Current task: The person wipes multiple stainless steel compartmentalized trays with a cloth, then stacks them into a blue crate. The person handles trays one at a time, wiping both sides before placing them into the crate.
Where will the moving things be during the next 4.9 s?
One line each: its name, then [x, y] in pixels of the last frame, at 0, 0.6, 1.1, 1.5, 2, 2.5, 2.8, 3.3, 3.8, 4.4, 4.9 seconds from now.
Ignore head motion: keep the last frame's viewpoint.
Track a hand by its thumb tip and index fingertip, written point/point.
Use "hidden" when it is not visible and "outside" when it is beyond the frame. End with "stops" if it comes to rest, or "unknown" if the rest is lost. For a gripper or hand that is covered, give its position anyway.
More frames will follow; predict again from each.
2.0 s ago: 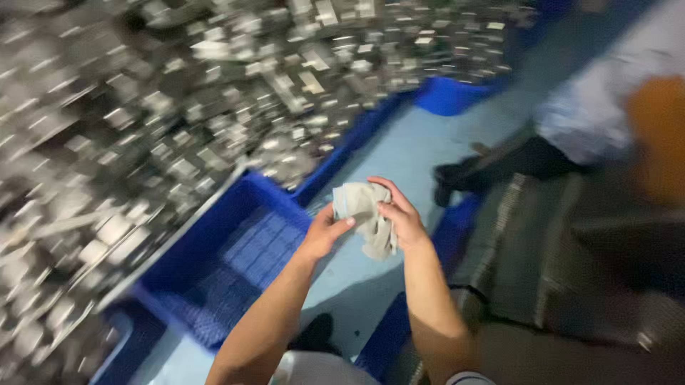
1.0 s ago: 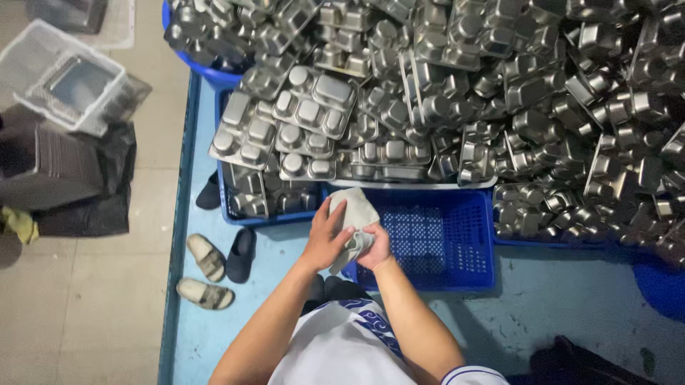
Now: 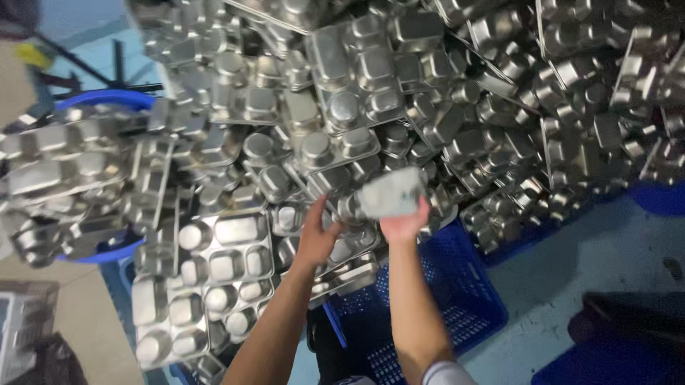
light gray cloth: [390, 195] [395, 133] [405, 162] [352, 211] [356, 243] [358, 288] outside [351, 300] [331, 281] [267, 359] [321, 191]
stainless steel compartment tray: [355, 73] [356, 76] [357, 80] [320, 96] [244, 181] [184, 318] [171, 293] [242, 330] outside [260, 336] [272, 302]
left hand: [343, 226]/[325, 195] [333, 190]/[316, 160] [320, 155]/[316, 144] [253, 142]/[279, 130] [60, 280]/[121, 246] [103, 380]/[144, 343] outside/[147, 333] [132, 344]/[171, 344] [214, 363]/[211, 376] [189, 353]/[227, 343] outside
right hand: [426, 199]/[408, 179] [415, 113]/[403, 111] [432, 142]/[420, 132] [384, 187]/[361, 170] [369, 216]/[354, 203] [357, 272]/[335, 248] [286, 338]/[263, 310] [336, 311]/[331, 290] [334, 295]/[329, 279] outside/[239, 362] [323, 215]/[301, 200]

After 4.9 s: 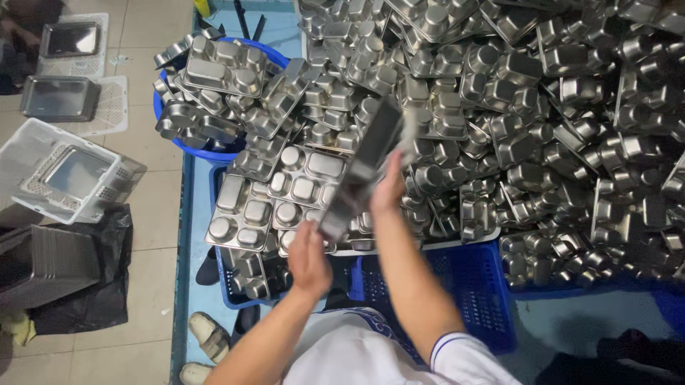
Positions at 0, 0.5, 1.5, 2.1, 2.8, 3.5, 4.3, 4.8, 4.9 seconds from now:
light gray cloth: [405, 139] [357, 199] [403, 189] [402, 202] [405, 320] [379, 368] [396, 331] [348, 274] [341, 269]
stainless steel compartment tray: [362, 171] [311, 164] [338, 187] [375, 178] [388, 274] [380, 327] [425, 290] stops
left hand: [314, 233]/[324, 231] [247, 201]/[269, 195] [270, 209]/[288, 210] [378, 224]/[371, 224] [354, 266]/[345, 231] [388, 334]/[378, 330] [394, 328]/[394, 319] [365, 294]/[367, 278] [360, 286]/[358, 268]
right hand: [402, 152]/[385, 145] [406, 194]/[375, 179] [421, 180]/[407, 172] [397, 212]/[380, 211] [400, 307]/[409, 304] [402, 344]/[407, 350] [402, 332]/[395, 324] [367, 272]/[353, 280] [365, 264]/[352, 267]

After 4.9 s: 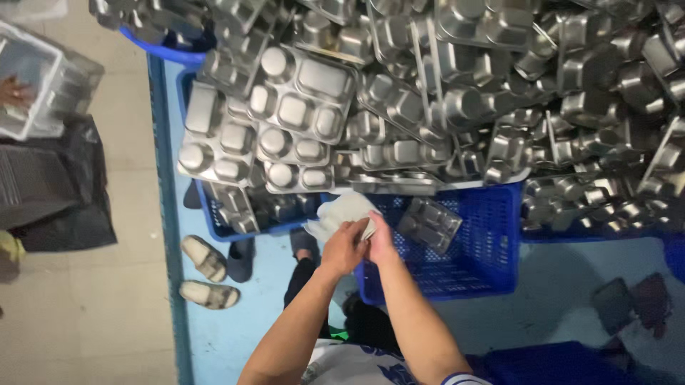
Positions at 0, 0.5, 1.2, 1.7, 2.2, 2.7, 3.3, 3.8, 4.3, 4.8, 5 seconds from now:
light gray cloth: [342, 216] [329, 171] [329, 197] [327, 204] [352, 186] [449, 232] [472, 308] [503, 269] [392, 324] [394, 311] [404, 348]
stainless steel compartment tray: [242, 24] [242, 24] outside outside outside [414, 191] [636, 384] outside outside outside outside
left hand: [364, 242]/[363, 218] [301, 150]/[300, 144] [278, 53]/[258, 10] [273, 53]/[263, 16] [266, 123]/[277, 87] [317, 243]/[341, 212] [377, 293]/[402, 252] [321, 281]/[345, 237] [288, 271]/[319, 226] [311, 339]/[335, 268] [314, 310]/[329, 247]
right hand: [371, 208]/[355, 211] [356, 175]/[341, 165] [355, 199]/[342, 194] [350, 203]/[335, 200] [380, 191]/[365, 178] [472, 233]/[449, 205] [510, 282]/[513, 266] [498, 264]/[508, 254] [438, 293]/[444, 269] [384, 338]/[386, 308] [404, 332]/[403, 296]

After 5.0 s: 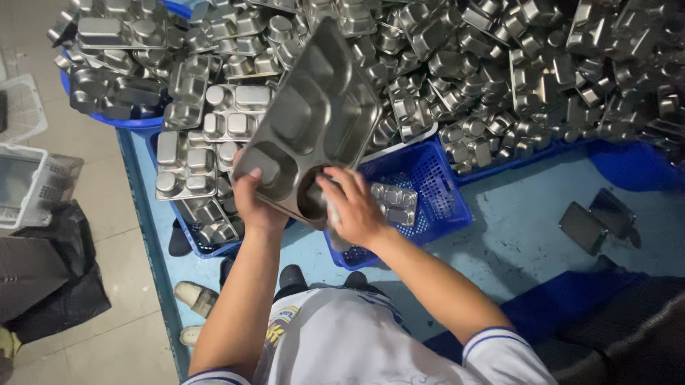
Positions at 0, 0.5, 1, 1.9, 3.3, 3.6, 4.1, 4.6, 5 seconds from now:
light gray cloth: [337, 219] [312, 219] [329, 201] [384, 166] [414, 274] [420, 289] [427, 251] [392, 241] [354, 217]
stainless steel compartment tray: [308, 128] [315, 131] [334, 169] [348, 191] [366, 244] [380, 267] [378, 217] stops
left hand: [253, 175]/[256, 146] [251, 186]/[262, 158] [272, 194]/[290, 174] [294, 214]/[304, 184] [338, 219]/[331, 221] [362, 245]/[357, 247] [389, 247]/[371, 245] [386, 234]/[385, 234] [354, 228]/[348, 221]
right hand: [333, 207]/[324, 183] [325, 186]/[320, 183] [335, 206]/[321, 164] [367, 166]/[384, 147] [422, 253]/[423, 251] [427, 266]/[430, 268] [433, 250]/[431, 250] [400, 237]/[395, 236] [376, 218]/[374, 220]

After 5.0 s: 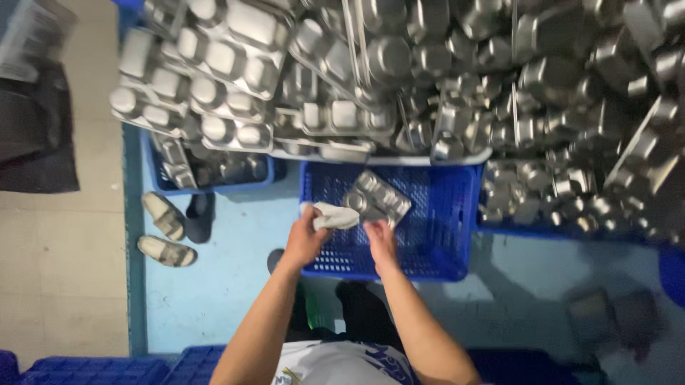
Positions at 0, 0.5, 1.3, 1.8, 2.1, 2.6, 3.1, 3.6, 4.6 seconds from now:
light gray cloth: [334, 216] [307, 163] [306, 140] [306, 107] [348, 83] [435, 198] [432, 255] [569, 280] [365, 295]
stainless steel compartment tray: outside outside outside outside [191, 5] [321, 193] [439, 143] [396, 232] [345, 228]
left hand: [328, 231]/[325, 218] [274, 140]/[273, 134] [205, 40]/[212, 37] [144, 24]/outside [117, 72]/[139, 41] [164, 115]/[209, 131] [265, 181]/[315, 147] [244, 266]/[285, 209] [313, 202]/[310, 204]
right hand: [366, 221]/[365, 220] [319, 154]/[308, 153] [317, 135]/[313, 135] [332, 99]/[322, 96] [390, 57]/[361, 44] [462, 159]/[448, 140] [459, 224]/[456, 198] [547, 275]/[511, 238] [371, 278]/[368, 280]

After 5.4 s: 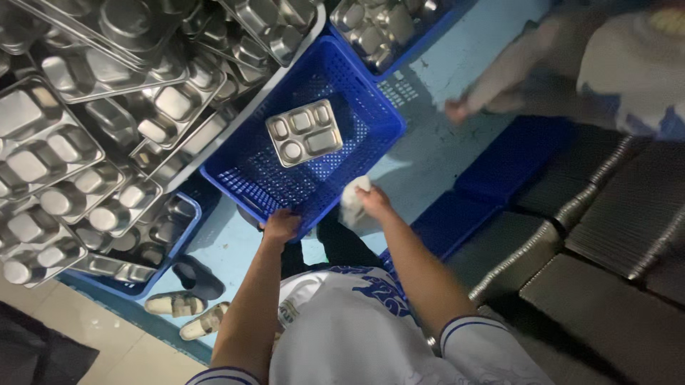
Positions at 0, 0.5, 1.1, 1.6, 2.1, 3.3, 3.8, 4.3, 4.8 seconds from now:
light gray cloth: [354, 199] [342, 196] [267, 196] [192, 180] [192, 154] [45, 220] [81, 147] [81, 253] [113, 204]
stainless steel compartment tray: [34, 139] [34, 139] [34, 139] [34, 139] [56, 155] outside outside outside outside
left hand: [299, 217]/[295, 211] [330, 199]/[324, 177] [290, 218]/[274, 199] [151, 227]/[139, 222] [107, 193]/[88, 189] [65, 261]/[46, 198] [155, 321]/[105, 251] [57, 310]/[62, 253] outside
right hand: [353, 186]/[359, 188] [348, 197]/[338, 190] [281, 192]/[280, 199] [192, 171]/[189, 171] [181, 134]/[185, 136] [58, 227]/[61, 187] [93, 154]/[78, 136] [133, 296]/[68, 278] [119, 209]/[92, 180]

